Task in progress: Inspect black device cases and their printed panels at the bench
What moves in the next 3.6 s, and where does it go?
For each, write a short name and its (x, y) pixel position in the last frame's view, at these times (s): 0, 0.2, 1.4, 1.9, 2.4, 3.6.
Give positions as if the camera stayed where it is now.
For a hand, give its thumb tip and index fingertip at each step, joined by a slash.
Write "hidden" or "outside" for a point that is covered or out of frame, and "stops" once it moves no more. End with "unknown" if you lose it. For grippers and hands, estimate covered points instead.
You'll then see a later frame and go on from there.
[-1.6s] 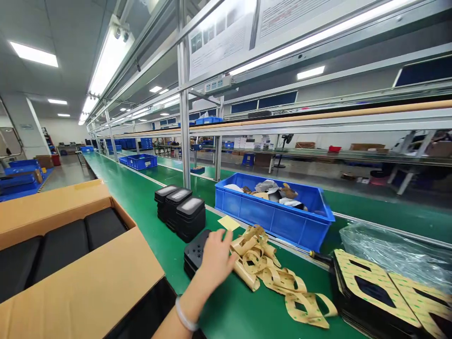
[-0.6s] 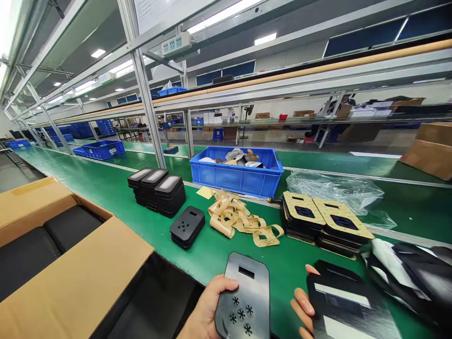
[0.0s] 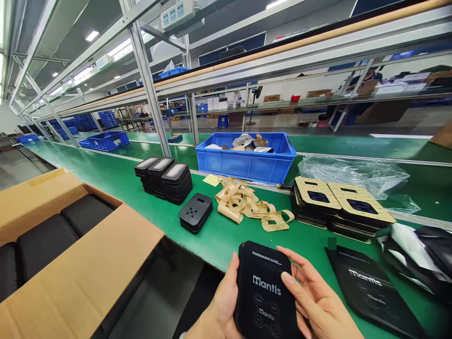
black Mantis printed panel: (266, 291) (264, 291) (254, 280) (266, 275) (380, 276) hidden
left hand: (235, 252)/(286, 273) (233, 252)/(288, 274) (254, 271)/(243, 238) (244, 255)/(239, 236) (242, 245)/(242, 237) (248, 248)/(249, 239)

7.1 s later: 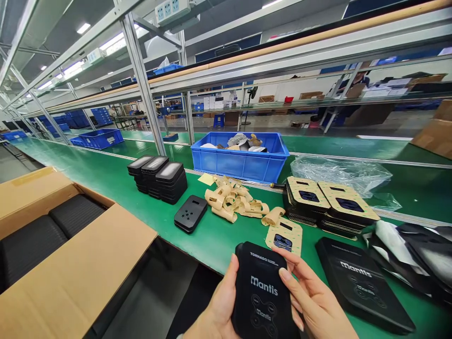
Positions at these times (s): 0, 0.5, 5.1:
black Mantis printed panel: (263, 291) (261, 291) (367, 271)
left hand: (235, 254)/(281, 275) (232, 252)/(285, 277) (209, 214)/(202, 192)
right hand: (278, 264)/(273, 248) (270, 274)/(273, 247) unknown

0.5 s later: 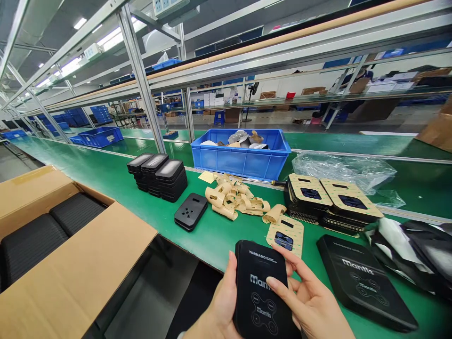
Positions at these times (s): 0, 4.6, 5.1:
black Mantis printed panel: (262, 289) (372, 270) (372, 270)
black perforated plate: (191, 210) (191, 210) (204, 213)
black Mantis printed panel: (285, 236) hidden outside
left hand: (233, 250)/(286, 275) (209, 212)/(202, 190) (213, 218)/(186, 194)

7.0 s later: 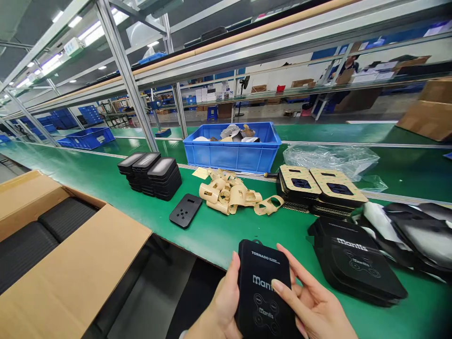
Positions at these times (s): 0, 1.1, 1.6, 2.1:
black Mantis printed panel: (266, 290) (260, 289) (253, 275) (295, 265)
left hand: (236, 252)/(282, 273) (256, 269)/(239, 234) (235, 246)/(225, 228) (262, 280)/(276, 310)
right hand: (273, 274)/(278, 246) (281, 274)/(289, 244) unknown

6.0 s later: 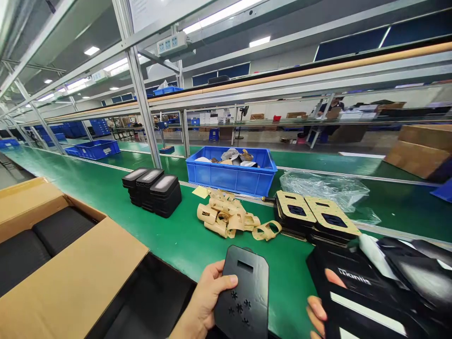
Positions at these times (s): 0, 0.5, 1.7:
left hand: (237, 278)/(238, 264) (238, 276)/(287, 308) (237, 278)/(261, 280)

